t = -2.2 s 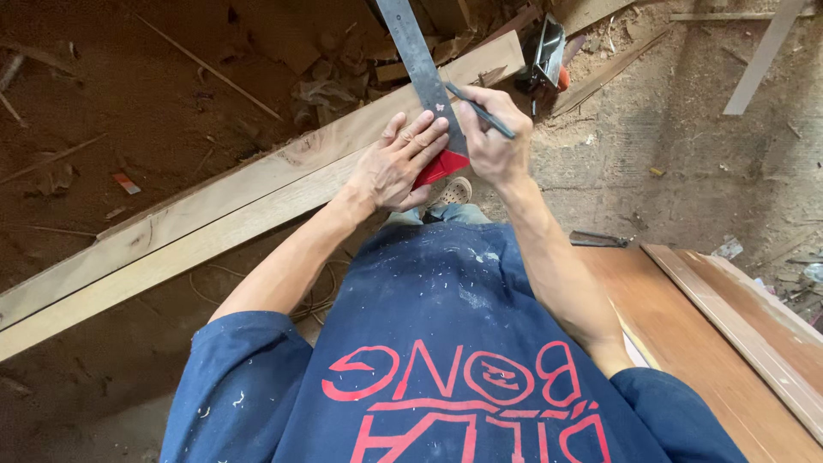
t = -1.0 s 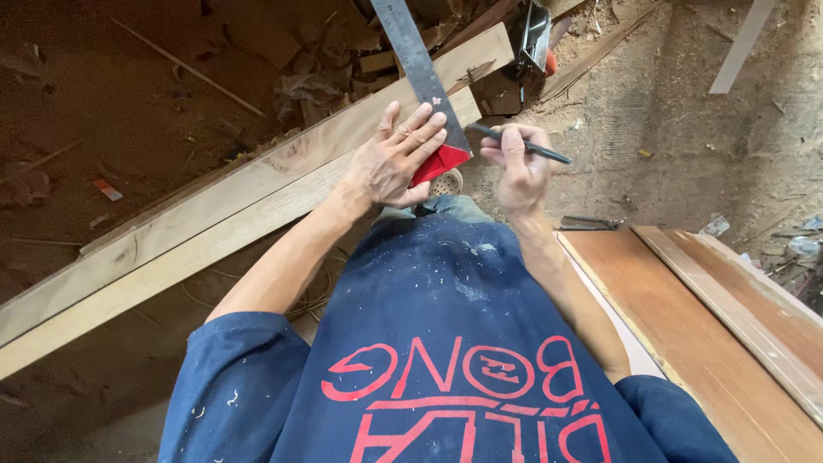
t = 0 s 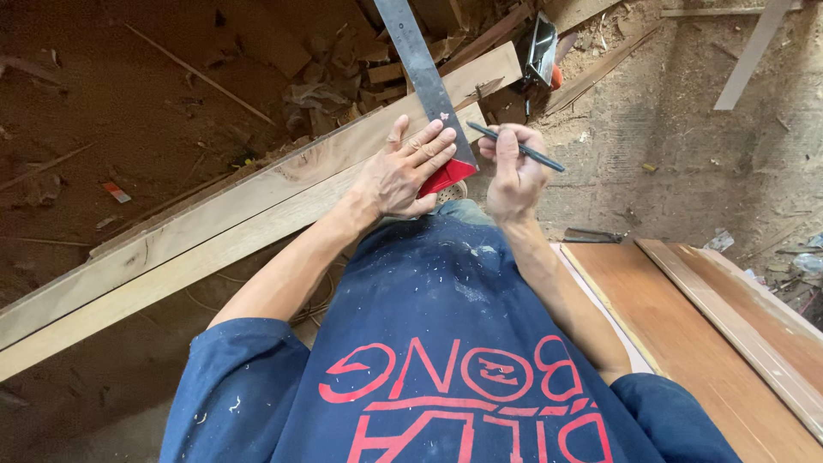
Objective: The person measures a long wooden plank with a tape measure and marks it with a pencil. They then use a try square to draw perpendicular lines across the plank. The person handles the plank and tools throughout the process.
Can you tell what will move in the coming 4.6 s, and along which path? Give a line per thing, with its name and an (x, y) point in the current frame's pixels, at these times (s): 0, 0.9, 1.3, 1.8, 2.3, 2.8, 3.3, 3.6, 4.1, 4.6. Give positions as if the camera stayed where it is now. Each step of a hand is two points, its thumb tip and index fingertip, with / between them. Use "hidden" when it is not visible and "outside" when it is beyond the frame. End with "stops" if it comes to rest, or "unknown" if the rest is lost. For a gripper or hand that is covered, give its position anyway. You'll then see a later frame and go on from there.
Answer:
try square with red handle: (433, 98) (438, 109) (461, 94) (430, 92) (432, 114) (430, 113) (430, 112) (431, 112) stops
dark pencil: (517, 147) (497, 146) (537, 162) (621, 220) (556, 183) (514, 154) (497, 142) (496, 152) (536, 167) (534, 166)
left hand: (437, 196)/(452, 144) (426, 200)/(448, 144) (447, 157)/(448, 144) (395, 52)/(397, 55) (407, 93)/(405, 89) (406, 92)/(401, 87) (406, 93)/(400, 85) (407, 93)/(401, 83) (410, 92)/(406, 85) (414, 92)/(410, 83)
right hand: (508, 131)/(501, 129) (462, 166)/(481, 174) (481, 170)/(497, 171) (614, 189)/(596, 196) (563, 166)/(530, 171) (513, 140)/(501, 138) (482, 127)/(485, 121) (483, 140)/(486, 135) (524, 153)/(527, 150) (520, 152)/(522, 149)

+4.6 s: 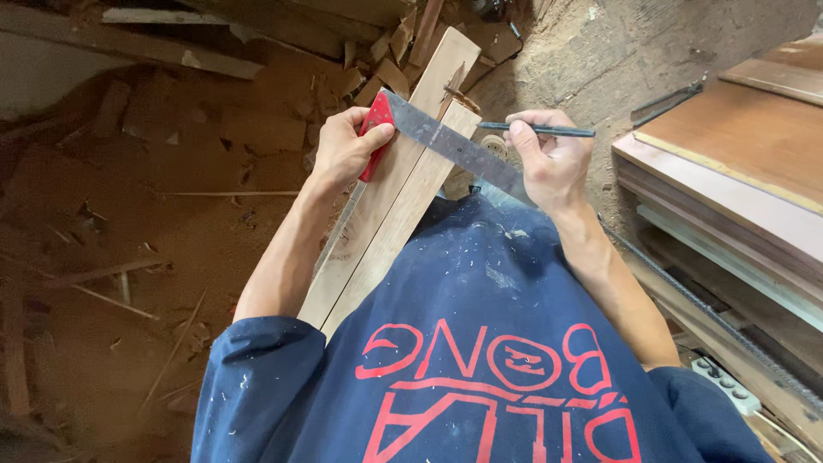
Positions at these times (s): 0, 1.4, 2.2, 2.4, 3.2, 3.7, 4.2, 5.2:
try square with red handle: (420, 127) (470, 104) (350, 268) (350, 280) (265, 419) (287, 417) (239, 393) (243, 384)
dark pencil: (538, 129) (523, 98) (358, 263) (356, 275) (284, 419) (308, 419) (249, 385) (248, 379)
long pale yellow plank: (368, 270) (368, 270) (302, 447) (302, 442) (269, 443) (286, 459) (261, 422) (267, 410)
long beige plank with dark knot: (341, 257) (341, 257) (285, 456) (283, 453) outside (255, 462) (227, 435) (288, 391)
left hand: (392, 129)/(385, 120) (470, 140)/(451, 123) (377, 283)/(315, 280) (384, 267)/(321, 268) (287, 432)/(235, 418) (289, 457)/(262, 439) (245, 435)/(240, 416) (251, 417)/(247, 424)
right hand: (517, 125)/(517, 119) (510, 67)/(484, 84) (406, 276)/(354, 236) (396, 284)/(356, 259) (297, 405)/(262, 409) (324, 415)/(284, 405) (266, 391)/(249, 371) (255, 384)/(254, 365)

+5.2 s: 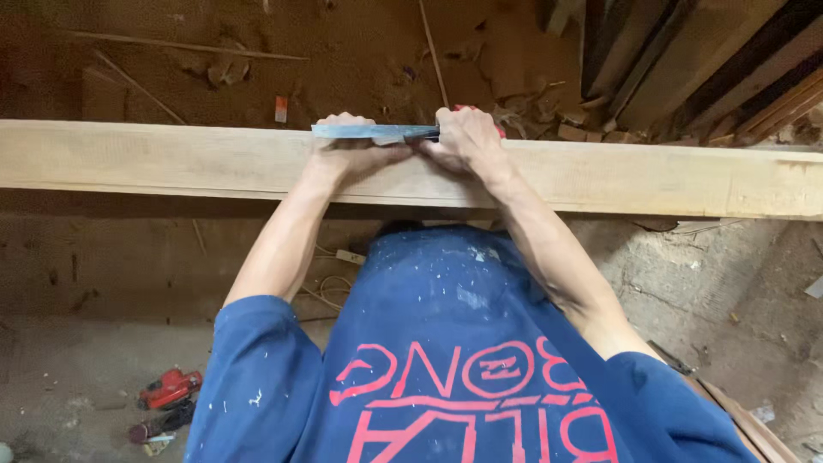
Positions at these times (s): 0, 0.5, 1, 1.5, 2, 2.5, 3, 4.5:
try square with red handle: (411, 132) (467, 84) (557, 153) (585, 129) (564, 117) (762, 190) (822, 295) outside
dark pencil: (424, 134) (480, 107) (554, 166) (580, 159) (555, 136) (758, 206) outside outside
long pale yellow plank: (411, 174) (417, 169) (473, 171) (463, 144) (459, 150) (506, 164) (639, 167) (639, 167)
long beige plank with dark knot: (700, 163) outside outside outside hidden hidden hidden hidden
left hand: (408, 158)/(362, 161) (389, 206)/(434, 156) (482, 191)/(504, 145) (475, 194)/(443, 137) (477, 215)/(512, 147) (468, 219)/(505, 148) (730, 318)/(760, 304) outside
right hand: (423, 146)/(448, 133) (503, 106)/(520, 106) (568, 176)/(588, 160) (569, 167)/(608, 142) (556, 159)/(589, 142) (757, 215)/(695, 200) outside outside

